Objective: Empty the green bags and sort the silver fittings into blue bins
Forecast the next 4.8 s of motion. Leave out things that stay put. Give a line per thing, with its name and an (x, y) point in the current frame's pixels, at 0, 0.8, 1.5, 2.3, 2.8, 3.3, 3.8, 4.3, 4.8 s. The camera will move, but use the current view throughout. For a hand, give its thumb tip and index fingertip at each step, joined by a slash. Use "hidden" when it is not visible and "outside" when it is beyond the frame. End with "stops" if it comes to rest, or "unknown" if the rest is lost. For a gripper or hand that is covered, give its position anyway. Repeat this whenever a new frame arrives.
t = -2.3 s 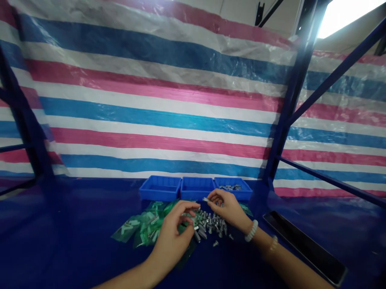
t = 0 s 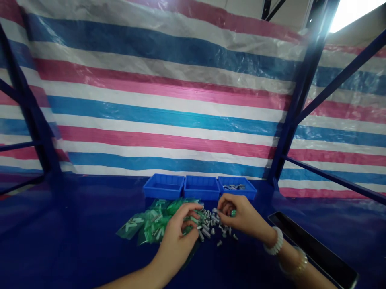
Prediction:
small silver fitting: (215, 210) (209, 229) (217, 195) hidden hidden hidden hidden hidden hidden
small silver fitting: hidden hidden hidden hidden (219, 216) (207, 214) (211, 215) (212, 203) hidden
left hand: (196, 230)/(204, 210) (201, 257)/(217, 228) (195, 239)/(207, 213) (197, 226)/(204, 210) (198, 227)/(205, 212) (199, 241)/(207, 209) (199, 243)/(207, 212) (195, 238)/(209, 217) (193, 229)/(204, 212)
right hand: (219, 215)/(218, 213) (208, 235)/(205, 229) (219, 198)/(214, 194) (218, 221)/(215, 221) (219, 217)/(215, 218) (211, 217)/(207, 213) (210, 219)/(210, 216) (213, 207)/(208, 200) (228, 188)/(223, 185)

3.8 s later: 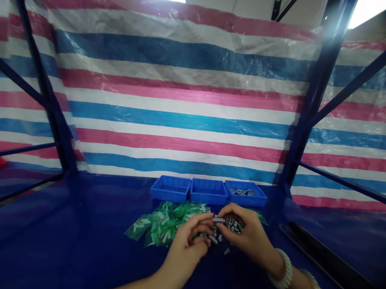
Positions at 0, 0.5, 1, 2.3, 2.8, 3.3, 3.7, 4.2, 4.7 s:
small silver fitting: (219, 220) (220, 208) hidden hidden hidden hidden hidden hidden hidden
small silver fitting: hidden hidden hidden (218, 226) (223, 219) hidden hidden hidden hidden
small silver fitting: hidden hidden hidden hidden (208, 242) (208, 242) (209, 241) (220, 220) (222, 218)
left hand: (207, 249)/(215, 217) (203, 244)/(217, 223) (201, 234)/(212, 216) (204, 258)/(216, 225) (202, 247)/(220, 229) (199, 233)/(210, 217) (197, 229)/(206, 211) (204, 254)/(217, 221) (206, 243)/(216, 213)
right hand: (217, 224)/(218, 221) (221, 212)/(215, 204) (236, 192)/(231, 189) (215, 228)/(215, 227) (214, 229)/(217, 221) (238, 188)/(234, 184) (210, 248)/(215, 247) (221, 224)/(217, 219) (218, 223)/(222, 218)

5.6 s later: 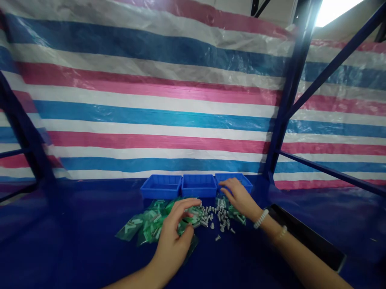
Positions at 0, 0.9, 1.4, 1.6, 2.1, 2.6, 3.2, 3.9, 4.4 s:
small silver fitting: hidden (206, 214) (209, 206) hidden hidden hidden hidden hidden hidden
small silver fitting: hidden hidden hidden hidden hidden hidden (205, 221) (205, 214) (210, 202)
left hand: (190, 224)/(202, 205) (199, 248)/(208, 216) (194, 242)/(203, 209) (195, 246)/(209, 219) (193, 231)/(204, 212) (185, 200)/(198, 187) (185, 209)/(196, 197) (197, 243)/(209, 213) (193, 238)/(211, 216)
right hand: (221, 189)/(217, 187) (208, 216)/(206, 215) (208, 211)/(211, 207) (202, 220)/(207, 212) (226, 177)/(221, 172) (206, 223)/(205, 221) (209, 221)/(208, 221) (207, 218)/(200, 210) (207, 210)/(209, 199)

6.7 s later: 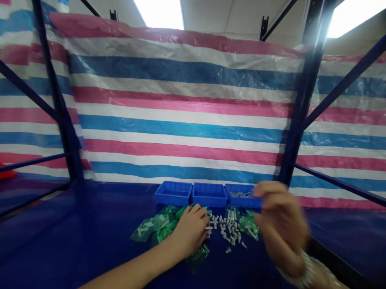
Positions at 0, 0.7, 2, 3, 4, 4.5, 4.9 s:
small silver fitting: hidden hidden hidden (214, 231) (215, 233) (224, 221) hidden
left hand: (206, 233)/(209, 229) (210, 224)/(215, 226) (206, 231)/(212, 231) (212, 231)/(219, 234) (216, 234)/(218, 230) (211, 227)/(221, 230) (201, 218)/(210, 218)
right hand: (252, 209)/(249, 201) (215, 223)/(216, 225) (244, 191)/(240, 184) (227, 205)/(225, 202) (219, 238)/(214, 235) (216, 227)/(222, 221) (242, 189)/(235, 183)

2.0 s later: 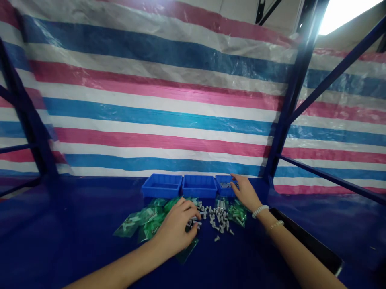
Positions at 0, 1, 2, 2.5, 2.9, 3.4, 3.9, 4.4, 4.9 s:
small silver fitting: hidden (203, 222) (204, 224) (213, 212) hidden hidden hidden hidden hidden
left hand: (195, 222)/(201, 222) (200, 222)/(207, 224) (205, 224)/(207, 221) (199, 219)/(210, 221) (189, 210)/(199, 209) (186, 210)/(196, 208) (187, 214)/(198, 211) (199, 232)/(207, 218) (195, 232)/(207, 215)
right hand: (233, 181)/(229, 175) (217, 196)/(214, 193) (207, 228)/(202, 226) (205, 218)/(211, 212) (231, 180)/(224, 175) (207, 213)/(202, 215) (207, 212)/(205, 212) (204, 217)/(201, 215) (201, 216)/(205, 213)

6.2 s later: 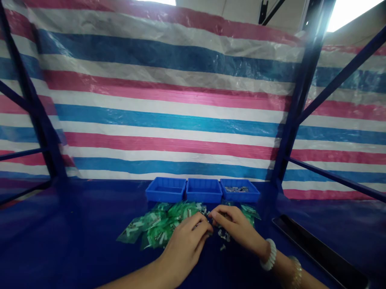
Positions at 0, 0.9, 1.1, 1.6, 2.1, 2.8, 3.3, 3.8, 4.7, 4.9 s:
small silver fitting: hidden (212, 224) (214, 212) hidden hidden hidden hidden hidden hidden hidden
small silver fitting: hidden hidden hidden hidden hidden (204, 225) (205, 216) (210, 217) hidden hidden
left hand: (205, 232)/(214, 236) (211, 237)/(215, 226) (203, 227)/(209, 213) (203, 233)/(218, 226) (186, 216)/(198, 207) (188, 220)/(200, 213) (191, 224)/(202, 208) (202, 241)/(211, 216) (193, 226)/(204, 212) (190, 220)/(199, 206)
right hand: (211, 212)/(211, 223) (208, 227)/(209, 224) (214, 216)/(218, 214) (222, 195)/(221, 194) (206, 222)/(205, 219) (208, 228)/(206, 223) (209, 219)/(209, 216) (211, 220)/(204, 217) (233, 182)/(228, 178) (227, 188)/(223, 184)

